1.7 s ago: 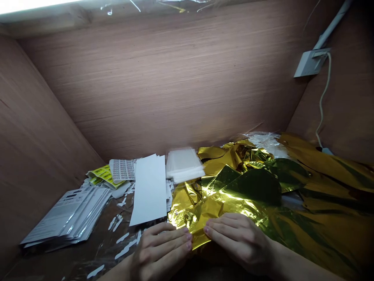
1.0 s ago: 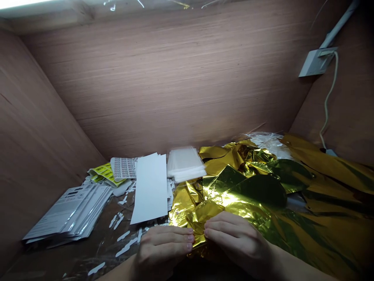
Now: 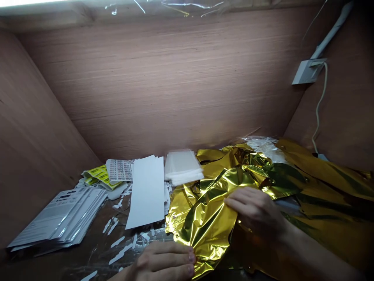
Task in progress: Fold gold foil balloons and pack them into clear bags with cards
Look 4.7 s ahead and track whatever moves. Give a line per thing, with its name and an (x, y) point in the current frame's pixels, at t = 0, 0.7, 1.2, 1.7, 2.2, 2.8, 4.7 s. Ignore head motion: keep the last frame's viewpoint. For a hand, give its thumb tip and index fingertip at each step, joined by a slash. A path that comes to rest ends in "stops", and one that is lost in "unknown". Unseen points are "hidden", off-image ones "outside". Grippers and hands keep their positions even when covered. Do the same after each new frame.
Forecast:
left hand: outside/(195, 270) outside/(197, 273) outside/(202, 269) outside/(202, 278) outside/(200, 275) stops
right hand: (233, 203)/(228, 205) (227, 195)/(226, 194) (231, 210)/(218, 205) (228, 200)/(222, 188) (223, 201)/(222, 199) (226, 200)/(235, 209) (229, 197)/(244, 214)

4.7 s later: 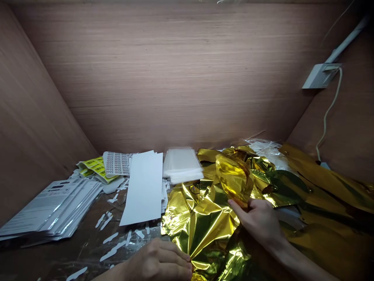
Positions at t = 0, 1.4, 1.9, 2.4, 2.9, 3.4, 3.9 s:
gold foil balloon: (215, 219) (216, 216) (214, 219) (209, 226) (210, 233) (207, 238) (210, 240)
left hand: outside/(196, 280) outside outside outside outside outside (180, 279)/(193, 270)
right hand: (229, 200)/(244, 218) (226, 198)/(229, 202) (230, 198)/(242, 212) (227, 201)/(223, 192) (230, 209)/(214, 200) (227, 214)/(208, 206) (223, 212)/(213, 201)

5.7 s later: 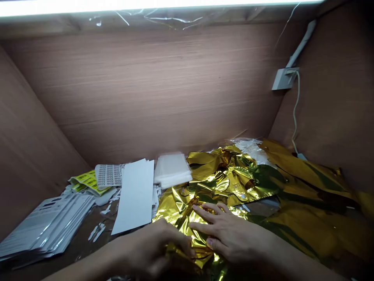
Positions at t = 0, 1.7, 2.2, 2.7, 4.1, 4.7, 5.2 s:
gold foil balloon: (196, 238) (208, 218) (205, 218) (202, 217) (204, 217) (206, 217) (205, 220)
left hand: (185, 266)/(194, 263) (211, 224)/(202, 215) unknown
right hand: (211, 245)/(189, 228) outside outside (170, 226)/(180, 232) (203, 214)/(209, 213) (211, 208)/(213, 211) (198, 210)/(212, 213)

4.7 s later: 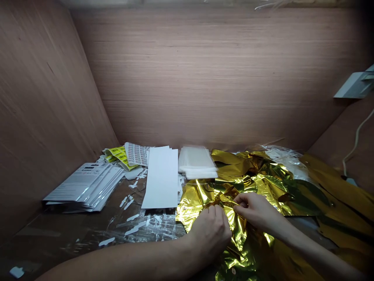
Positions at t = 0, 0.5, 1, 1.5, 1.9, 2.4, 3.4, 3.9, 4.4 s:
gold foil balloon: (231, 215) (232, 218) (233, 216) (234, 220) (234, 220) (233, 217) (235, 219) (237, 219) (231, 221)
left hand: (220, 225)/(217, 222) (221, 227)/(218, 222) (222, 228)/(218, 229) (222, 227)/(218, 227) (221, 228)/(217, 227) (222, 228)/(219, 227) (225, 230)/(228, 223) (233, 237)/(232, 226) (225, 234)/(225, 234)
right hand: (237, 208)/(237, 211) (227, 206)/(240, 213) (233, 209)/(231, 203) (241, 215)/(235, 201) (233, 204)/(240, 218) (233, 208)/(238, 209) (233, 210)/(228, 206) (232, 207)/(226, 200) (238, 218)/(226, 205)

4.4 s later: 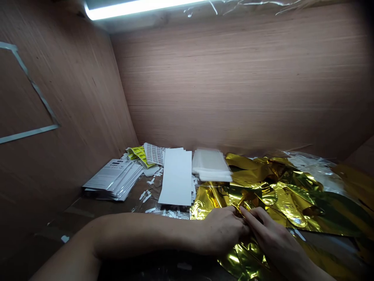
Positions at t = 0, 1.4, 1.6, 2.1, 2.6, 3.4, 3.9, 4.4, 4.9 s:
gold foil balloon: (245, 226) (250, 232) (243, 227) (241, 223) (242, 222) (245, 231) (245, 221) (245, 212) (246, 210)
left hand: (239, 239)/(239, 239) (237, 235)/(234, 232) (238, 230)/(233, 228) (234, 231)/(234, 234) (244, 213)/(247, 190) (248, 216)/(253, 211) (226, 205)/(216, 186) (180, 224)/(188, 215) (180, 199)/(184, 199)
right hand: (253, 224)/(241, 209) (263, 242)/(268, 261) (259, 235)/(248, 225) (253, 231)/(255, 225) (241, 227)/(237, 222) (246, 223)/(253, 237) unknown

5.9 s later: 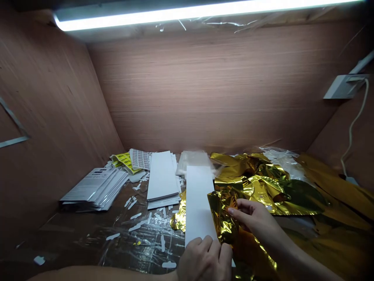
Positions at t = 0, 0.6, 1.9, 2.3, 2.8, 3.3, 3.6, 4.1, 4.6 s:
gold foil balloon: (223, 215) (207, 238) (205, 232) (205, 231) (207, 229) (207, 232) (207, 231) (206, 229) (205, 228)
white folding card with printed back: (200, 209) (199, 206) (203, 203) (203, 202) (204, 202) (210, 213) (213, 221) (210, 228) (203, 232)
left hand: (223, 252)/(222, 260) (214, 275)/(209, 220) (209, 263)/(209, 219) (212, 263)/(210, 223) (213, 262)/(208, 222) (212, 264)/(212, 227) (210, 258)/(217, 241) (210, 262)/(211, 236) (197, 216)/(191, 217)
right hand: (226, 207)/(235, 215) (209, 227)/(209, 209) (207, 232)/(203, 215) (210, 232)/(203, 215) (218, 199)/(214, 183) (222, 201)/(220, 204) (224, 205)/(225, 213) (213, 234)/(209, 205) (210, 222)/(204, 186)

